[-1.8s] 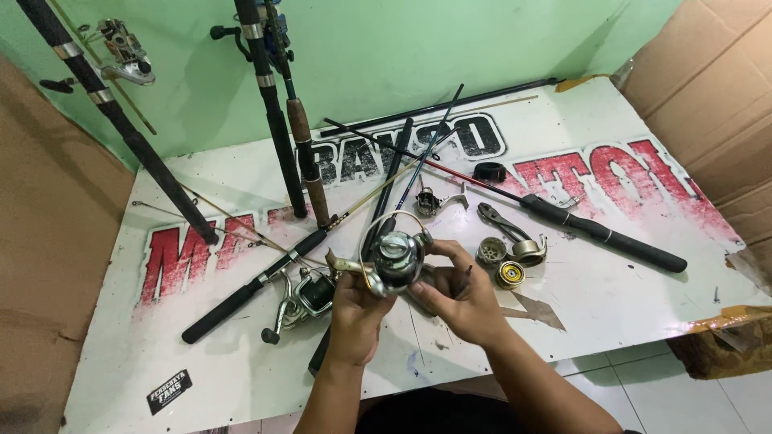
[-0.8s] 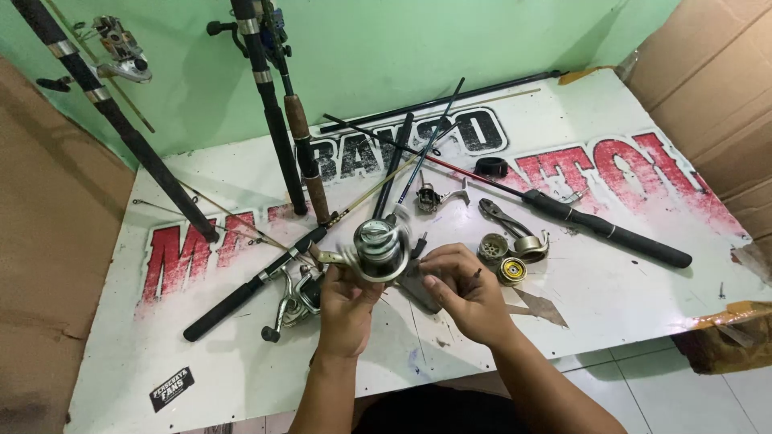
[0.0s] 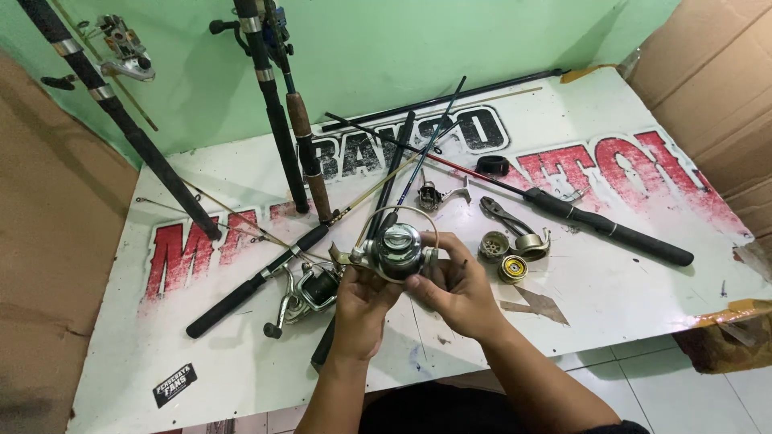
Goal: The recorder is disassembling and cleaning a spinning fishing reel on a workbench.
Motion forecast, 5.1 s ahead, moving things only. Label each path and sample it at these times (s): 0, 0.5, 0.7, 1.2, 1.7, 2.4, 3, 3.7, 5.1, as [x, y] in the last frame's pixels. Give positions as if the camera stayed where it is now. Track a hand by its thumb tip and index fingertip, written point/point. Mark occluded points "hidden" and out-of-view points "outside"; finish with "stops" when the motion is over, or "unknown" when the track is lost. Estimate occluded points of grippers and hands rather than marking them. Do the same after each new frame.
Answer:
silver spinning reel with gold bail: [394, 252] [375, 249] [377, 248] [386, 251] [379, 246] [380, 250] [383, 253] [386, 249] [378, 249]
small thin dark screwdriver: [463, 266] [460, 306] [473, 290] [473, 266] [476, 270] [481, 277] hidden hidden [467, 281]
left hand: [400, 287]/[386, 259] [382, 276]/[363, 258] [378, 278]/[361, 264] [388, 283]/[371, 264] [388, 277]/[374, 251] [379, 281]/[363, 262] [385, 280]/[369, 265] [390, 280]/[368, 260] [381, 285]/[362, 265]
right hand: [411, 283]/[413, 240] [406, 307]/[404, 305] [421, 287]/[416, 287] [422, 273]/[430, 229] [407, 309]/[406, 288] [432, 266]/[433, 239] [419, 255]/[397, 232] [415, 263]/[416, 238] [421, 277]/[414, 264]

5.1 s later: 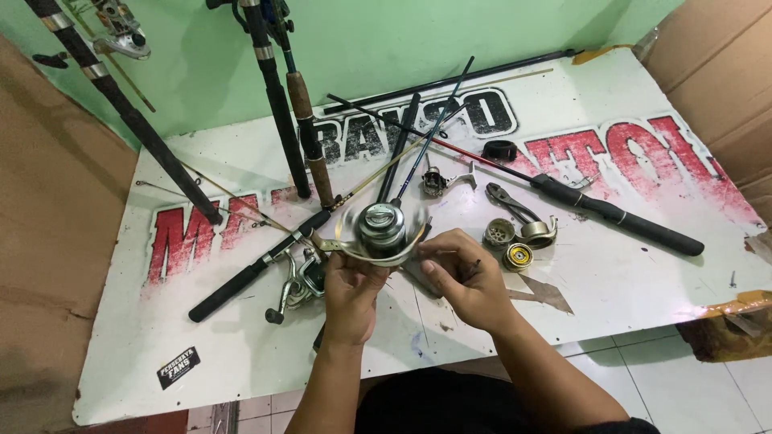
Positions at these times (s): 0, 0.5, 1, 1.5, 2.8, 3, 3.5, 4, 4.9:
small thin dark screwdriver: [473, 266] [471, 254] [483, 252] [472, 275] hidden hidden [496, 253] [489, 252] [487, 267]
left hand: [384, 269]/[365, 248] [395, 270]/[373, 245] [397, 272]/[373, 250] [384, 254]/[361, 233] [388, 264]/[370, 244] [392, 263]/[370, 245] [391, 268]/[369, 247] [392, 271]/[370, 252] [400, 267]/[376, 242]
right hand: [425, 262]/[418, 248] [419, 260]/[430, 213] [430, 244]/[425, 229] [430, 268]/[415, 265] [407, 324]/[385, 329] [420, 283]/[406, 283] [438, 247]/[441, 218] [433, 250]/[440, 214] [431, 251]/[432, 226]

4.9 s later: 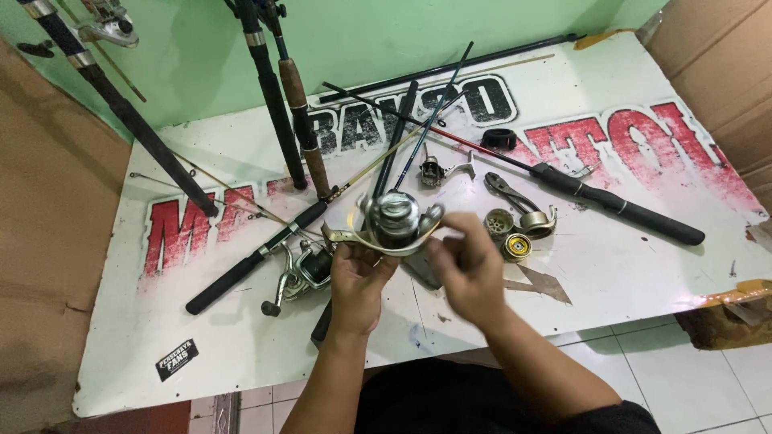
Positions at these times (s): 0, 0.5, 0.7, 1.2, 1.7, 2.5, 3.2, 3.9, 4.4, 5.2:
right hand: [430, 241]/[430, 216] [437, 255]/[424, 256] [433, 243]/[434, 221] [416, 254]/[420, 227] [427, 260]/[424, 263] [423, 253]/[434, 216] [430, 246]/[433, 217] [394, 318]/[392, 311] [446, 243]/[443, 229] [427, 255]/[436, 219]

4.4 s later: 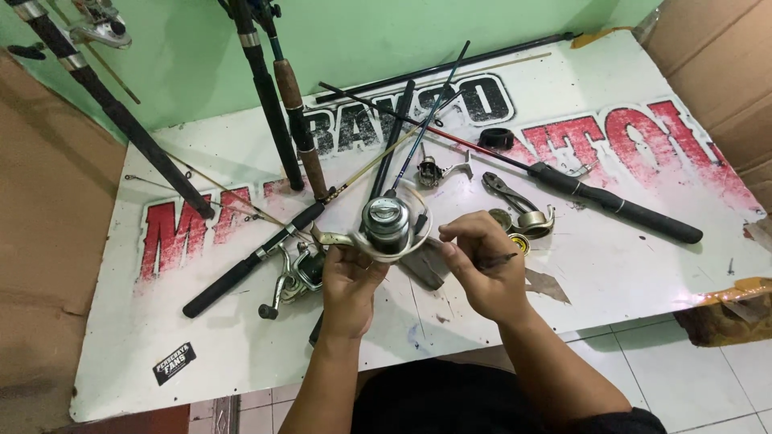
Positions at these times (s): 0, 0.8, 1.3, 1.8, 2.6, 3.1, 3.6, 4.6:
silver spinning reel with gold bail: [385, 225] [396, 233] [395, 230] [391, 238] [385, 259] [385, 260] [373, 238] [382, 212]
small thin dark screwdriver: [499, 258] [480, 263] [508, 255] hidden hidden hidden hidden hidden
left hand: [384, 261]/[366, 240] [398, 267]/[377, 244] [388, 262]/[372, 243] [370, 260]/[377, 230] [361, 256]/[372, 234] [365, 257]/[363, 234] [345, 242]/[353, 225] [391, 250]/[366, 237]
right hand: [445, 243]/[441, 229] [425, 255]/[434, 219] [451, 236]/[451, 218] [424, 247]/[412, 227] [419, 265]/[398, 248] [412, 264]/[403, 254] [416, 239]/[414, 207] [410, 292]/[399, 269]

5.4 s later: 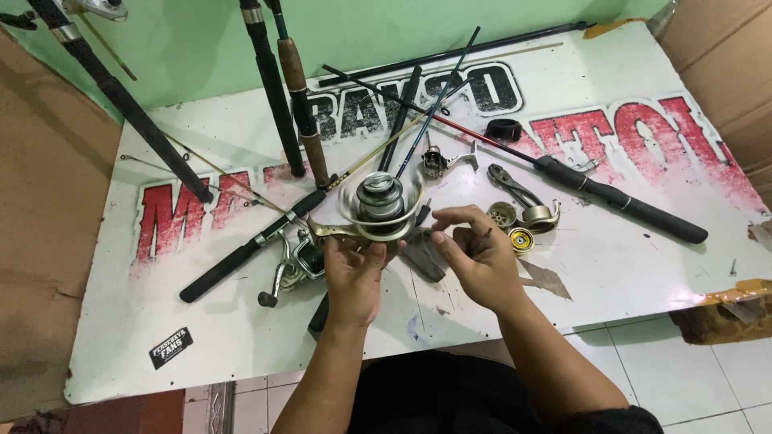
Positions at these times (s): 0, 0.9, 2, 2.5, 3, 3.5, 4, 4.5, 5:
silver spinning reel with gold bail: [379, 205] [382, 200] [405, 228] [406, 218] [405, 205] [384, 191] [399, 204] [387, 196] [389, 201]
small thin dark screwdriver: hidden hidden [485, 221] [478, 227] [482, 201] [482, 234] [477, 241] [471, 249] [493, 216]
left hand: [383, 242]/[361, 216] [383, 238]/[365, 215] [400, 262]/[385, 230] [395, 252]/[389, 231] [404, 242]/[389, 215] [389, 225]/[370, 209] [402, 237]/[386, 216] [388, 229]/[371, 209] [392, 232]/[376, 211]
right hand: [437, 234]/[435, 213] [392, 293]/[388, 286] [435, 243]/[423, 217] [430, 238]/[427, 210] [433, 213]/[434, 186] [436, 247]/[431, 239] [412, 232]/[425, 186] [421, 249]/[416, 239] [440, 221]/[439, 198]

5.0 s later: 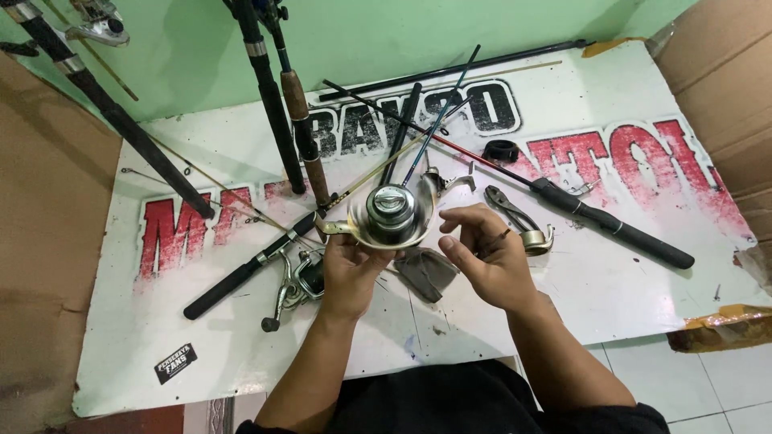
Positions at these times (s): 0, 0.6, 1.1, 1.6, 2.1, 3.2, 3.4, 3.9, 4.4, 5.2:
silver spinning reel with gold bail: [390, 215] [396, 220] [373, 209] [378, 214] [407, 225] [393, 274] [396, 262] [397, 264] [397, 262] [443, 214]
small thin dark screwdriver: [499, 236] [479, 234] [481, 265] [490, 244] [470, 219] hidden hidden hidden hidden [519, 217]
left hand: [393, 248]/[376, 224] [399, 256]/[378, 228] [379, 243]/[360, 220] [379, 248]/[362, 226] [397, 258]/[389, 218] [376, 267]/[387, 247] [385, 264]/[388, 236] [392, 260]/[388, 242] [391, 260]/[389, 241] [350, 218]/[334, 177]
right hand: [443, 239]/[443, 216] [420, 240]/[426, 203] [426, 261]/[424, 256] [438, 241]/[432, 226] [416, 242]/[419, 192] [424, 282]/[423, 269] [430, 272]/[430, 252] [431, 267]/[428, 258] [427, 266]/[425, 257] [467, 210]/[460, 190]

